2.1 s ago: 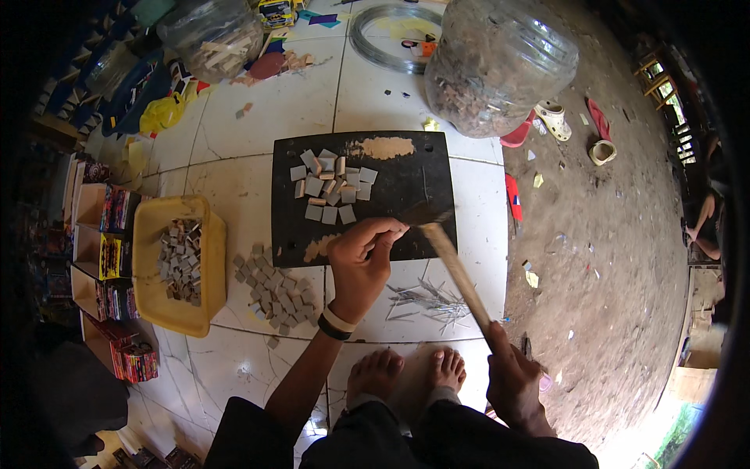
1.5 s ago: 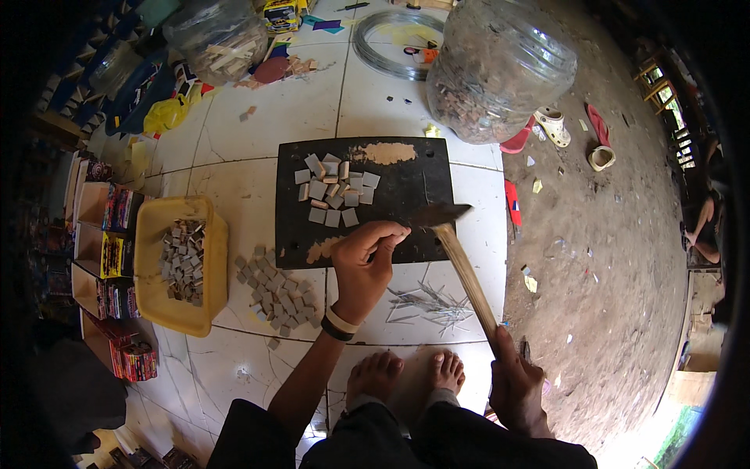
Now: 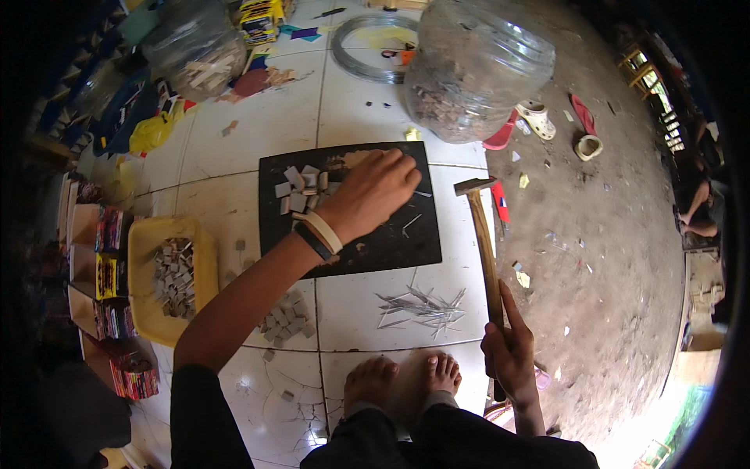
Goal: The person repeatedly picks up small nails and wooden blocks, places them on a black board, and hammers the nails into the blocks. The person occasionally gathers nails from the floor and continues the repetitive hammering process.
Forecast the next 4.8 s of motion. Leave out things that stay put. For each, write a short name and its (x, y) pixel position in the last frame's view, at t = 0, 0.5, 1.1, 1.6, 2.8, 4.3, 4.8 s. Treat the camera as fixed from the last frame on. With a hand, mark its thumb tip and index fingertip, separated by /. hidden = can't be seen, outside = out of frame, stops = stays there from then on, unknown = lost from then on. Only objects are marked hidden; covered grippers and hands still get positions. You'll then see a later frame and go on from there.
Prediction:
wooden-handled hammer: (489, 267) (491, 269) (478, 266) (478, 267) (427, 305) (437, 288) (424, 244)
thin metal wire nail: (422, 193) (403, 193) (403, 193) (406, 191) (361, 265) (361, 263) (395, 312)
left hand: (393, 187)/(399, 181) (235, 246)/(230, 239) (179, 260)/(168, 243) (381, 197)/(386, 181) (350, 281)/(347, 279) (351, 279)/(349, 278) (384, 326)/(390, 324)
right hand: (488, 329)/(498, 284) (490, 330)/(500, 287) (479, 331)/(489, 283) (477, 333)/(489, 285) (463, 360)/(451, 326) (460, 338)/(457, 294) (409, 309)/(407, 301)

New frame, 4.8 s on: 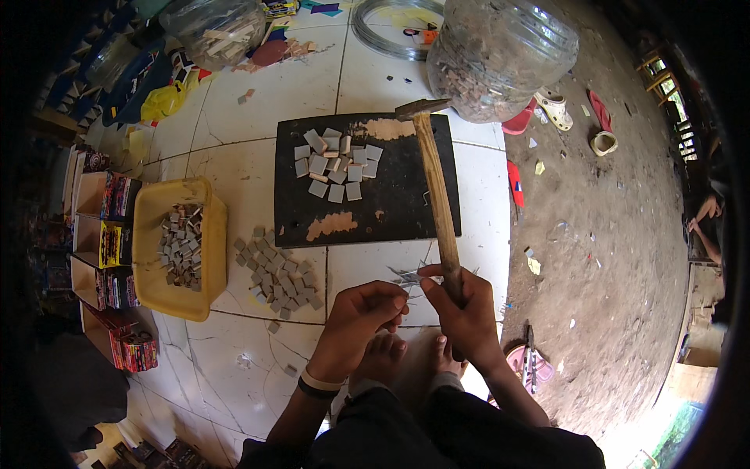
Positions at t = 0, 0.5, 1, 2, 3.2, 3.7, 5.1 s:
wooden-handled hammer: (443, 217) (413, 229) (399, 230) (444, 282) (455, 262) (440, 157) (432, 154)
thin metal wire nail: (409, 285) (410, 290) (398, 271) (377, 237) (378, 234) (379, 232) (441, 224)
left hand: (399, 299)/(404, 297) (400, 290)/(403, 273) (369, 277)/(372, 272) (366, 255)/(363, 247) (365, 257)/(362, 248) (364, 252)/(368, 252) (341, 198)/(331, 178)
right hand: (425, 282)/(422, 275) (414, 304)/(416, 308) (441, 291)/(443, 286) (471, 343)/(468, 300) (481, 314)/(474, 277) (465, 221)/(464, 189) (446, 228)/(442, 219)

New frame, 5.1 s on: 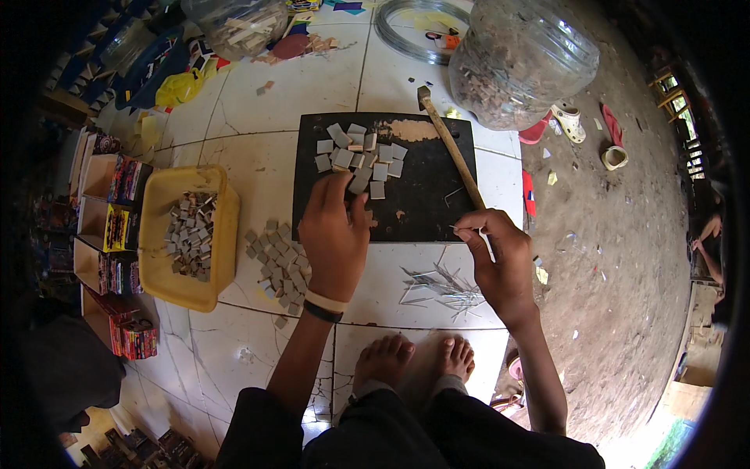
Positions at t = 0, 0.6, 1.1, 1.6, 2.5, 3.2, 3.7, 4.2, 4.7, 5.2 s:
thin metal wire nail: (459, 227) (471, 230) (438, 206) (435, 207) (450, 206) (431, 209) (434, 202) (440, 195) (438, 192) (443, 197)
small grey wooden block: (359, 183) (378, 208) (427, 212) (428, 213) (425, 221) (426, 214) (427, 208) stops
left hand: (360, 195)/(352, 174) (386, 221)/(382, 202) (422, 225)/(416, 205) (424, 225)/(416, 202) (424, 229)/(426, 209) (425, 219)/(421, 208) (427, 218)/(425, 205) (435, 211)/(433, 198) (435, 205)/(436, 186) (429, 198)/(431, 190)
right hand: (464, 231)/(462, 222) (469, 228)/(479, 198) (446, 202)/(452, 184) (442, 205)/(445, 189) (452, 203)/(456, 188) (436, 211)/(440, 196) (441, 205)/(447, 190) (446, 193)/(452, 180) (442, 194)/(446, 184) (444, 194)/(454, 161)

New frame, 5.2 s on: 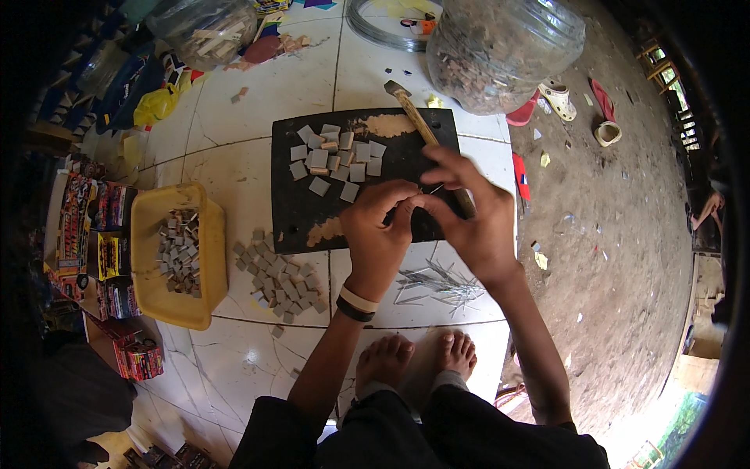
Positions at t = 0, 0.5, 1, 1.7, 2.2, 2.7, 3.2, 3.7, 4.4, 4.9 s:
wooden-handled hammer: (436, 149) (478, 156) (583, 247) (505, 229) (491, 208) (446, 210) stops
thin metal wire nail: (428, 192) (424, 189) (425, 191) (424, 187) (425, 186) (416, 188) (402, 202) (411, 209) (415, 211) (420, 193)
small grey wooden block: (415, 200) (418, 199) (420, 199) (420, 196) (421, 196) (427, 203) (429, 235) (440, 230) (440, 230) (420, 204)
left hand: (413, 195)/(414, 186) (414, 195)/(416, 190) (418, 196)/(419, 193) (419, 192)/(419, 189) (418, 192)/(419, 190) (420, 200)/(417, 192) (389, 201)/(399, 191) (410, 215)/(406, 208) (416, 212)/(406, 209) (412, 193)/(412, 194)
right hand: (428, 190)/(435, 155) (496, 188)/(492, 175) (542, 310)/(563, 257) (527, 298)/(523, 249) (491, 256)/(495, 218) (430, 219)/(433, 192) (438, 221)/(419, 219) (434, 243)/(430, 221) (434, 239)/(431, 220) (420, 206)/(419, 192)

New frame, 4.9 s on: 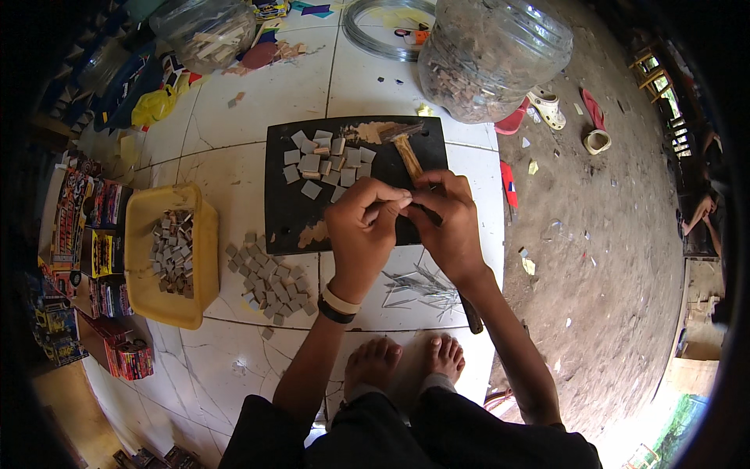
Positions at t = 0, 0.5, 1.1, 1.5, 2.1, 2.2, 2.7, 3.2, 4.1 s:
wooden-handled hammer: (430, 213) (442, 214) (494, 247) (473, 253) (472, 251) (479, 247) (459, 250) (443, 236) (443, 236)
thin metal wire nail: (408, 198) (414, 200) (419, 196) (415, 199) (416, 198) (421, 196) (399, 188) (417, 214) (394, 191)
small grey wooden block: (408, 209) (405, 207) (406, 206) (406, 206) (408, 206) (407, 206) (403, 208) (420, 227) (391, 204)
left hand: (400, 197)/(401, 199) (403, 197)/(404, 196) (400, 197)/(404, 198) (400, 197)/(404, 199) (403, 198)/(406, 201) (403, 196)/(406, 199) (398, 185)/(396, 186) (407, 194)/(403, 201) (389, 182)/(386, 182)
right hand: (408, 211)/(407, 197) (438, 219)/(446, 191) (493, 284)/(498, 231) (496, 294)/(484, 244) (492, 299)/(483, 245) (492, 297)/(483, 243) (457, 251)/(453, 218) (414, 229)/(418, 231) (394, 207)/(394, 194)

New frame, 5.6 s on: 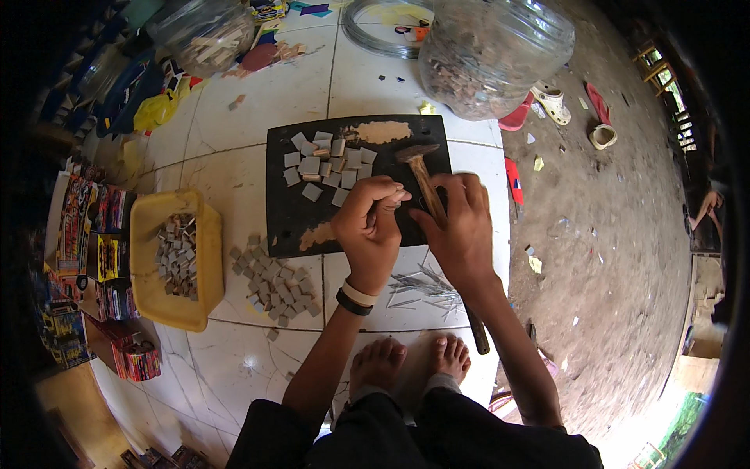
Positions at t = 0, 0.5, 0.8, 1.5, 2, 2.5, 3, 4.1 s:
wooden-handled hammer: (446, 237) (503, 226) (508, 234) (464, 231) (433, 192) stops
thin metal wire nail: (404, 196) (407, 195) (408, 193) (416, 192) hidden hidden hidden (371, 214)
small grey wooden block: (397, 204) (400, 203) (401, 201) (418, 209) (446, 223) (446, 225) (431, 227) (398, 220)
left hand: (394, 191)/(396, 190) (396, 191)/(398, 190) (396, 190)/(398, 189) (403, 187)/(407, 181) (428, 192)/(428, 185) (435, 195)/(432, 193) (417, 197)/(419, 185) (350, 196)/(352, 194)
right hand: (418, 214)/(436, 184) (495, 266)/(497, 222) (506, 286)/(506, 231) (471, 233)/(464, 203) (446, 221)/(435, 239) (447, 222)/(434, 242) (420, 230)/(416, 221) (399, 229)/(400, 216)

